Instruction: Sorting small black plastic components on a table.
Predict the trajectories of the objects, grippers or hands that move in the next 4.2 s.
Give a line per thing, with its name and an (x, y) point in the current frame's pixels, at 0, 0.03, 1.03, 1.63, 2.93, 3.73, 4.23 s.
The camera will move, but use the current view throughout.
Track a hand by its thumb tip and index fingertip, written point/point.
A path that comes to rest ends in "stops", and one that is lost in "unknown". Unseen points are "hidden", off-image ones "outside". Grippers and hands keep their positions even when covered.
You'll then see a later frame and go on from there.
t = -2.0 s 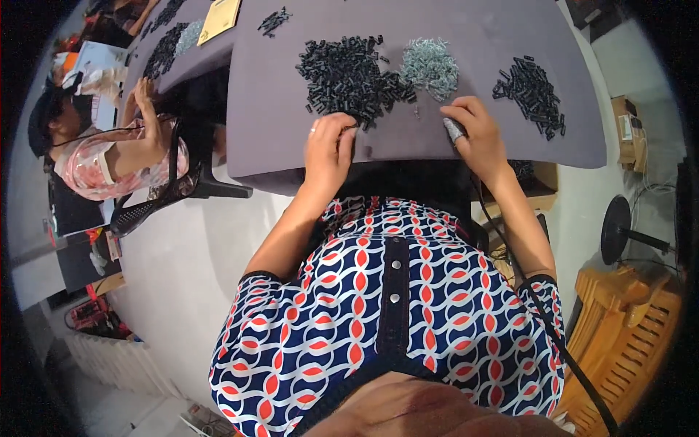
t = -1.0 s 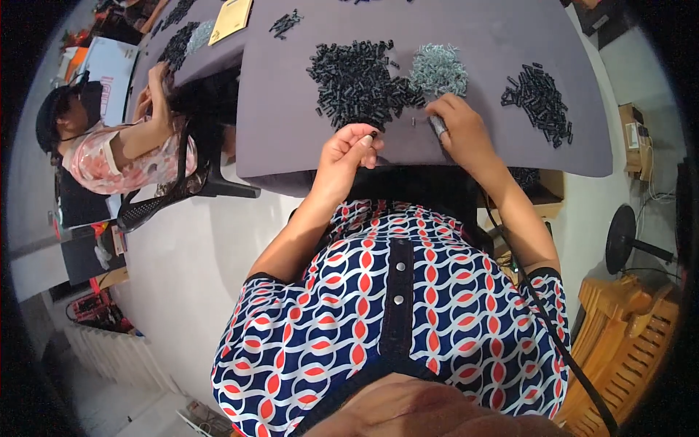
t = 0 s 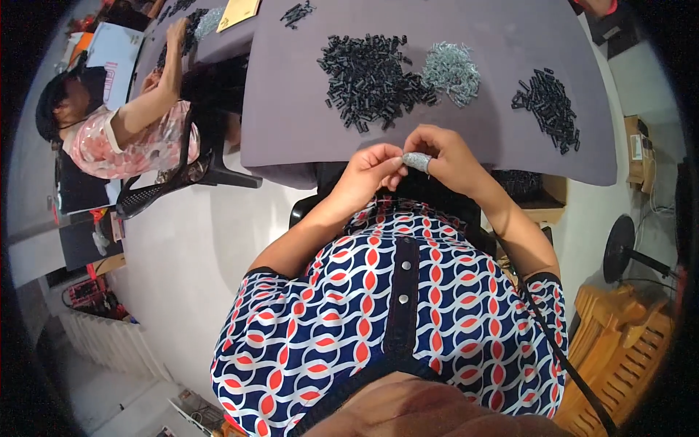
small black plastic sleeve: (401, 161) (402, 162) (354, 141) (396, 147) (405, 146) (412, 149) hidden
small black plastic insert: hidden hidden hidden (400, 145) (407, 145) (415, 152) hidden
left hand: (398, 157)/(405, 157) (399, 160)/(406, 160) (347, 142)/(356, 140) (389, 147)/(398, 145) (399, 148)/(406, 146) (401, 148)/(410, 147) (411, 163)/(422, 170)
right hand: (411, 156)/(411, 151) (411, 159)/(412, 155) (381, 132)/(375, 127) (409, 148)/(403, 142) (418, 135)/(420, 135) (409, 161)/(418, 145) (412, 176)/(419, 166)

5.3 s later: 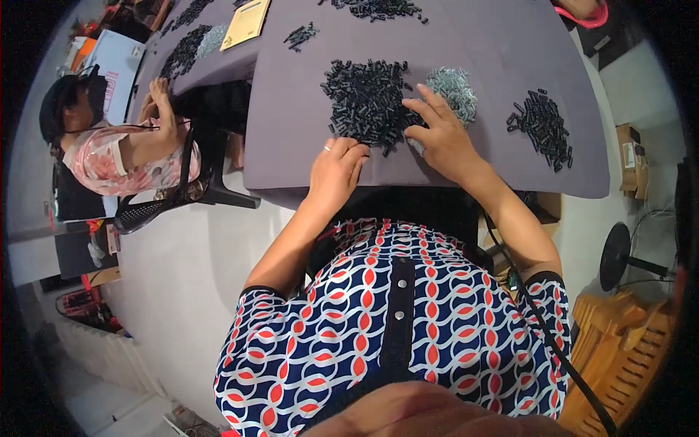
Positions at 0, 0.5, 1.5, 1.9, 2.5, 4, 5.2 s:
left hand: (362, 158)/(364, 151) (380, 175)/(383, 161) (392, 152)/(394, 140) (385, 148)/(386, 138) (389, 150)/(388, 139) (380, 156)/(386, 144) (376, 152)/(383, 151)
right hand: (424, 138)/(413, 132) (423, 140)/(411, 131) (396, 107)/(392, 104) (422, 144)/(416, 132) (424, 155)/(418, 143) (428, 164)/(418, 149) (421, 147)/(416, 138)

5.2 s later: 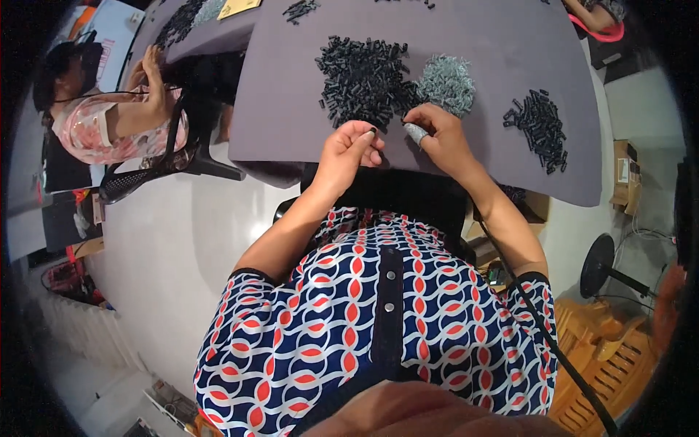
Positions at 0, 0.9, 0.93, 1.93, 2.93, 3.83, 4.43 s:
right hand: (415, 130)/(411, 120) (401, 96)/(392, 86) (400, 96)/(390, 86) (400, 107)/(397, 102) (410, 106)/(404, 95) (431, 126)/(419, 107) (418, 135)/(408, 122)

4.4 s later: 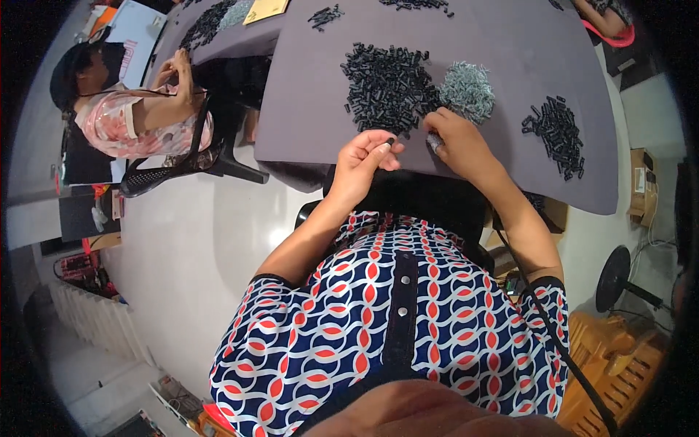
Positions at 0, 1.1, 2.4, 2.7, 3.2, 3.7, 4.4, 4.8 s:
small black plastic sleeve: (390, 141) (403, 159) (393, 145) (397, 142) (413, 132) (412, 136) (409, 127) (408, 125)
small silver metal spring: hidden hidden hidden (442, 126) (415, 128) stops
small black plastic insert: hidden (408, 154) (431, 131) stops
left hand: (385, 144)/(392, 136) (397, 153)/(405, 157) (387, 144)/(395, 145) (392, 141)/(400, 142) (407, 133)/(414, 131) (404, 136)/(415, 137) (405, 129)/(414, 124) (401, 123)/(409, 118)
right hand: (438, 140)/(429, 127) (426, 156)/(418, 150) (465, 127)/(457, 114) (453, 135)/(449, 123) (426, 134)/(422, 126) stops

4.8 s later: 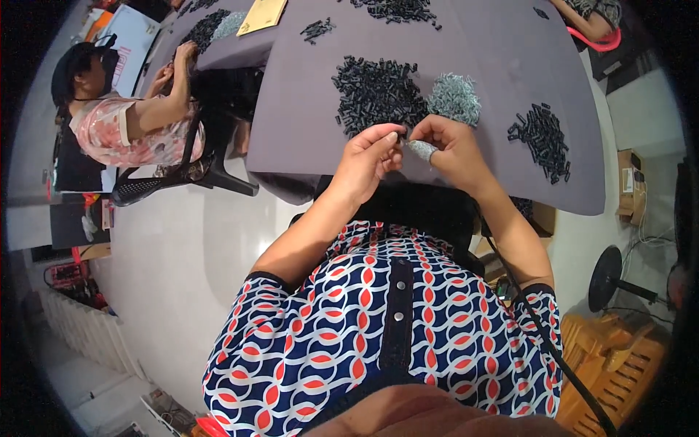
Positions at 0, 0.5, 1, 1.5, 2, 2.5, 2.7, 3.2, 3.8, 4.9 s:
small black plastic sleeve: (400, 135) (400, 140) (404, 153) (408, 170) (395, 154) (396, 157) (398, 158) (402, 160) stops
small black plastic insert: (422, 141) (422, 141) (422, 141) (422, 141) (414, 144) (406, 147) (400, 154) (404, 159) (405, 150) (406, 157)
left hand: (393, 134)/(400, 129) (389, 140)/(394, 137) (396, 153)/(400, 151) (400, 169)/(406, 170) (391, 159)/(395, 155) (393, 163)/(396, 158) (395, 164)/(398, 159) (397, 163)/(402, 160) (396, 153)/(402, 154) (396, 155)/(400, 154)
right hand: (417, 149)/(414, 142) (411, 148)/(409, 141) (413, 154)/(410, 148) (419, 177)/(410, 170) (429, 147)/(424, 134) (410, 155)/(409, 146) (409, 159)/(403, 150) (415, 160)/(412, 156) (414, 158)/(402, 146) (408, 166)/(409, 148)

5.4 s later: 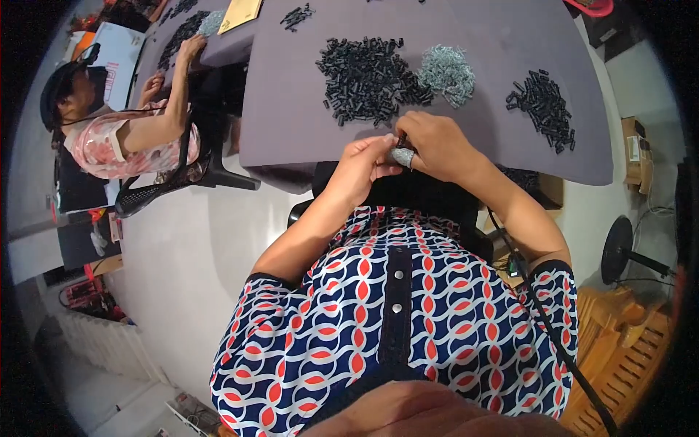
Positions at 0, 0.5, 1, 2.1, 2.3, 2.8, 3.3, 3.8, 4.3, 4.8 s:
small black plastic sleeve: (400, 140) (402, 146) hidden (499, 93) stops
small black plastic piece: hidden hidden hidden hidden hidden hidden (410, 118) (410, 118) (404, 117) (434, 102)
left hand: (390, 138)/(399, 142) (391, 146)/(401, 147) (406, 159)/(413, 162) (372, 131)/(376, 120) (381, 131)/(383, 120) (410, 120)/(419, 107) (403, 118)/(405, 113) (382, 110)/(385, 103) (385, 126)/(388, 115) (389, 125)/(390, 117)
right hand: (403, 150)/(405, 134) (403, 154)/(405, 137) (407, 170)/(416, 158) (449, 116)/(438, 102) (446, 118)/(432, 104) (462, 113)/(448, 96) (452, 105)/(442, 95) (457, 126)/(451, 111) (424, 129)/(413, 116) (448, 129)/(436, 115)

